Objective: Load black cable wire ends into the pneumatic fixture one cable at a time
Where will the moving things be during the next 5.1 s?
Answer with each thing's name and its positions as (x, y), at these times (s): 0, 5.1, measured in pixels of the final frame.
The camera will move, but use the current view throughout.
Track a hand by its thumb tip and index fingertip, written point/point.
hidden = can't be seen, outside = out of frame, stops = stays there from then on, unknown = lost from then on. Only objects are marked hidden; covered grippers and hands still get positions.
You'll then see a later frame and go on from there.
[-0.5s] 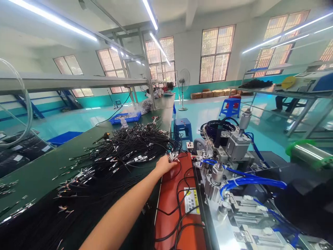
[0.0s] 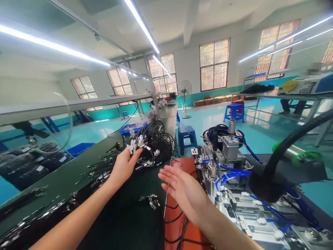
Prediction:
bundle of black cables: (146, 147) outside
right hand: (174, 156)/(164, 164) outside

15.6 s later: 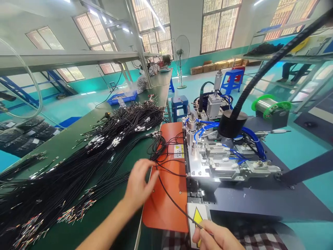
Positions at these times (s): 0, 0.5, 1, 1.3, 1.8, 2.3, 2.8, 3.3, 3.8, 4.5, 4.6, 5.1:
bundle of black cables: (156, 149) (165, 157) stops
single black cable: hidden hidden (160, 201) (160, 195) (166, 188) (170, 185) stops
left hand: (164, 168)/(163, 167) (167, 168)/(170, 163) (196, 221)/(197, 223) (192, 217)/(198, 219) (206, 206)/(209, 214) (205, 199)/(209, 207) (205, 199)/(209, 193) (201, 197)/(202, 194) (208, 199)/(205, 206) (206, 200)/(201, 207) stops

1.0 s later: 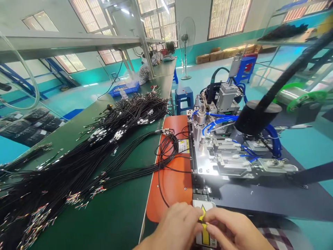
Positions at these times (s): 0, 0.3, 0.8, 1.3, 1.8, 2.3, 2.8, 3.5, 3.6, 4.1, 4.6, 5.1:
single black cable: (163, 198) (163, 191) (170, 184) (173, 181) stops
left hand: (203, 222)/(204, 222) (198, 214)/(203, 216) (213, 204)/(216, 212) (212, 197)/(216, 205) (213, 198)/(217, 191) (208, 195)/(208, 191) (216, 198)/(211, 204) (213, 198)/(208, 205) (213, 198)/(207, 204) (210, 197)/(208, 203) (212, 198)/(207, 204) (209, 196)/(207, 202)
right hand: (206, 220)/(205, 225) (214, 213)/(213, 214) (225, 197)/(222, 203) (220, 193)/(216, 198) (215, 190)/(217, 199) (210, 196)/(212, 207) (211, 202)/(216, 214) (213, 198)/(215, 204) (212, 198)/(214, 205) (212, 198)/(215, 207) (211, 194)/(213, 203) (210, 195)/(213, 204)

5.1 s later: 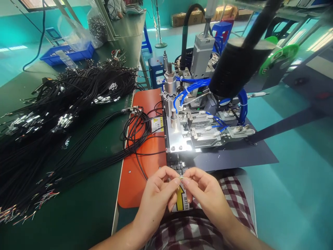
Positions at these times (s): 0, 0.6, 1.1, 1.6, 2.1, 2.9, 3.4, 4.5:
left hand: (180, 176)/(178, 183) (180, 176)/(179, 182) (181, 178)/(179, 184) (180, 177)/(178, 183) (181, 177)/(178, 183) (184, 180)/(178, 187) (184, 180)/(178, 187) (176, 176)/(184, 178)
right hand: (181, 176)/(184, 183) (180, 178)/(184, 185) (180, 177)/(184, 183) (179, 175)/(183, 183) (181, 175)/(182, 180) (182, 177)/(184, 183) (186, 175)/(186, 185) (191, 166)/(197, 175)

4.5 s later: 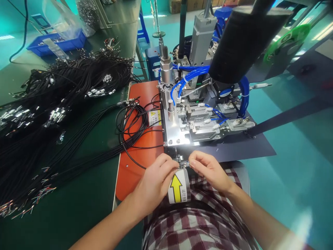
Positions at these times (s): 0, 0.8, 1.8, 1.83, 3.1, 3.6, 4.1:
single black cable: (133, 160) (134, 152) stops
left hand: (173, 171)/(181, 171) (171, 162)/(178, 158) stops
right hand: (189, 160)/(195, 169) (185, 154)/(189, 163) (187, 159)/(185, 163) (187, 159)/(185, 163) (184, 155)/(186, 163) (184, 155)/(187, 163) (184, 156)/(185, 160)

